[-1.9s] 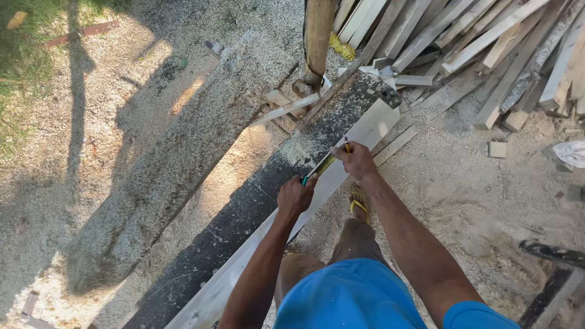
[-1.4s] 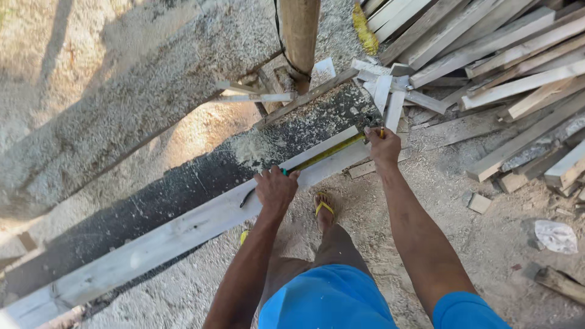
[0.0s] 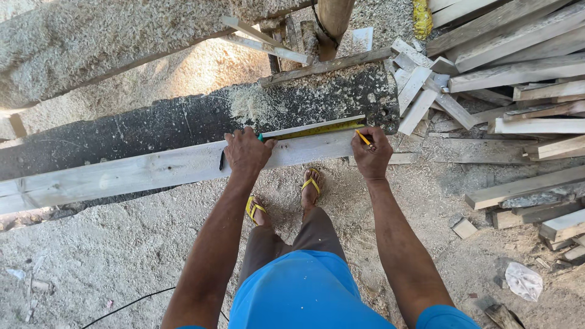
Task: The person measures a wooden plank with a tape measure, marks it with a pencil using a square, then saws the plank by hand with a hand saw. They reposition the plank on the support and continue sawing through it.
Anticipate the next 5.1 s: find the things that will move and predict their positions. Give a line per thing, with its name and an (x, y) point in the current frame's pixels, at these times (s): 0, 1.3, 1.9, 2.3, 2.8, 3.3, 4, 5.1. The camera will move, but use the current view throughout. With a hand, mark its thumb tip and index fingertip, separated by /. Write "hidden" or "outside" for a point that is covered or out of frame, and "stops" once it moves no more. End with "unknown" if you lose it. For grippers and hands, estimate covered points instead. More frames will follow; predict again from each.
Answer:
teal and black tape measure: (259, 138) (254, 137) (255, 137) (256, 136) (197, 139) (64, 163) outside outside
yellow pencil: (364, 139) (356, 135) (354, 135) (355, 135) (269, 156) (85, 185) outside outside
left hand: (276, 144)/(253, 140) (271, 141)/(248, 140) (270, 139)/(248, 139) (272, 140)/(251, 138) (209, 143)/(189, 134) (78, 169)/(59, 162) outside outside
right hand: (355, 130)/(361, 130) (345, 124)/(354, 124) (345, 124)/(351, 124) (348, 123)/(352, 125) (260, 149)/(265, 147) (77, 183)/(80, 179) outside outside

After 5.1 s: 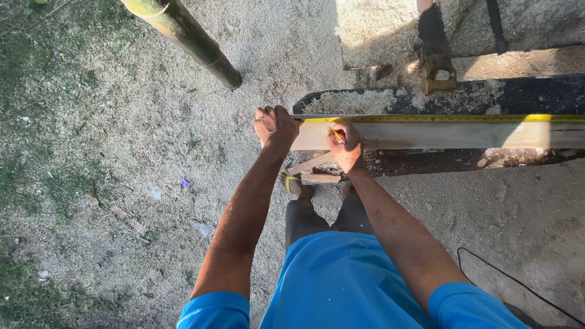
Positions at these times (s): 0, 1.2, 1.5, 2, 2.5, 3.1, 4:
teal and black tape measure: (291, 118) (287, 120) (288, 121) (287, 121) (289, 123) (286, 122) (352, 134)
yellow pencil: (337, 135) (309, 133) (309, 134) (321, 136) (320, 135) (321, 135) (415, 142)
left hand: (304, 122)/(281, 120) (295, 123)/(273, 120) (296, 123)/(272, 119) (298, 125)/(271, 118) (296, 126)/(273, 121) (297, 127)/(270, 120) (361, 134)/(338, 127)
right hand: (327, 129)/(334, 123) (300, 127)/(305, 122) (299, 127)/(304, 122) (312, 130)/(319, 128) (312, 130)/(317, 128) (311, 129)/(318, 128) (410, 127)/(402, 125)

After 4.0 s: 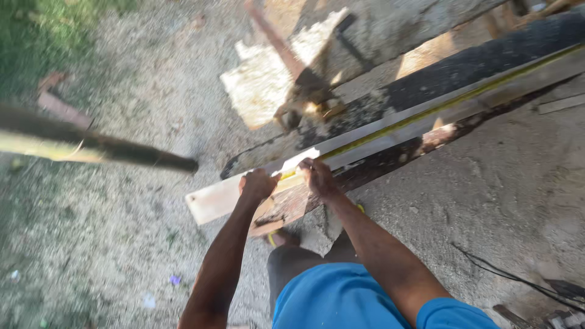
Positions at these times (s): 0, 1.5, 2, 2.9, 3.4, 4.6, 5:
teal and black tape measure: (272, 177) (382, 124) (387, 102) (383, 27) (383, 27) hidden hidden
yellow pencil: (310, 166) (432, 104) hidden hidden hidden hidden hidden
metal try square: (347, 42) (347, 42) (347, 42) (339, 41) (340, 30) outside outside
left hand: (284, 174)/(266, 175) (399, 115)/(384, 130) (399, 87)/(385, 103) (360, 59)/(335, 58) (351, 43)/(344, 50) outside outside
right hand: (297, 156)/(295, 156) (418, 87)/(430, 95) (407, 67)/(404, 71) (411, 45)/(402, 43) (431, 48)/(421, 52) outside outside

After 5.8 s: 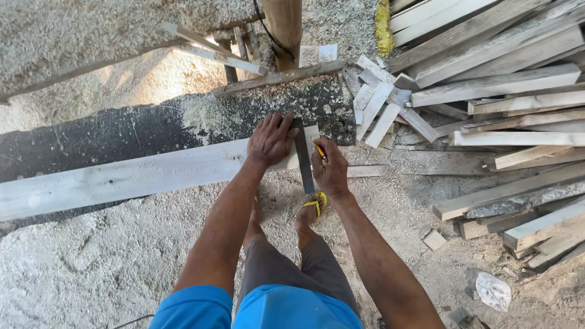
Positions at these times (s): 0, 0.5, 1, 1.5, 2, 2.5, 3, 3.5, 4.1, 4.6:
yellow pencil: (320, 151) (314, 150) (311, 142) (317, 175) (323, 143) (307, 106) (302, 113) (295, 118) hidden hidden
left hand: (302, 127)/(295, 110) (301, 128)/(292, 117) (301, 128)/(292, 113) (300, 129)/(291, 114) (294, 128)/(285, 115) (283, 132)/(270, 124) (279, 137)/(264, 136) stops
right hand: (312, 144)/(314, 135) (306, 142)/(307, 134) (304, 137)/(305, 127) (309, 170)/(310, 161) (310, 139)/(314, 135) (301, 121)/(294, 91) (294, 122)/(293, 118) (293, 127)/(289, 124) stops

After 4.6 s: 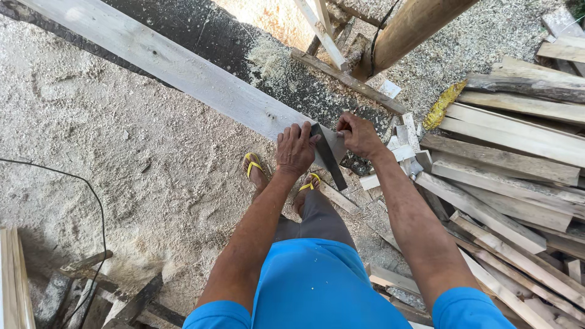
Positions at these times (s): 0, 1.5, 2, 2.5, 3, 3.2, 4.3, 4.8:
yellow pencil: hidden (202, 44) outside outside outside outside outside outside
metal try square: (327, 155) (192, 73) (112, 32) outside outside outside outside outside
left hand: (320, 134)/(309, 122) (177, 52)/(160, 40) (92, 15)/(78, 6) outside outside outside outside outside
right hand: (340, 131)/(337, 127) (198, 42)/(194, 38) outside outside outside outside outside outside

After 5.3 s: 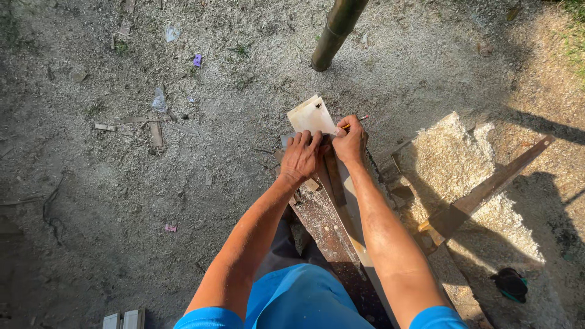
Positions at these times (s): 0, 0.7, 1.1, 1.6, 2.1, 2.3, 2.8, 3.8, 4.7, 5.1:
yellow pencil: (350, 124) (369, 171) (359, 167) (341, 178) (325, 171) (324, 171) (319, 171) (324, 165) (320, 158) (294, 174)
metal try square: (334, 172) (341, 188) (329, 154) (313, 161) (312, 163) (313, 164) (314, 164) (308, 154) stops
left hand: (325, 148)/(319, 132) (337, 168)/(334, 155) (342, 138)/(350, 127) (334, 149)/(339, 140) (334, 151)/(341, 139) (334, 151)/(342, 140) (336, 151)/(342, 141) (331, 139)/(339, 128) stops
right hand: (341, 129)/(342, 122) (364, 168)/(368, 158) (353, 169)/(367, 163) (338, 175)/(347, 171) (321, 170)/(336, 165) (322, 169)/(337, 163) (316, 174)/(332, 163) (324, 161)/(334, 156) (321, 155)/(339, 144) (285, 174)/(300, 164)

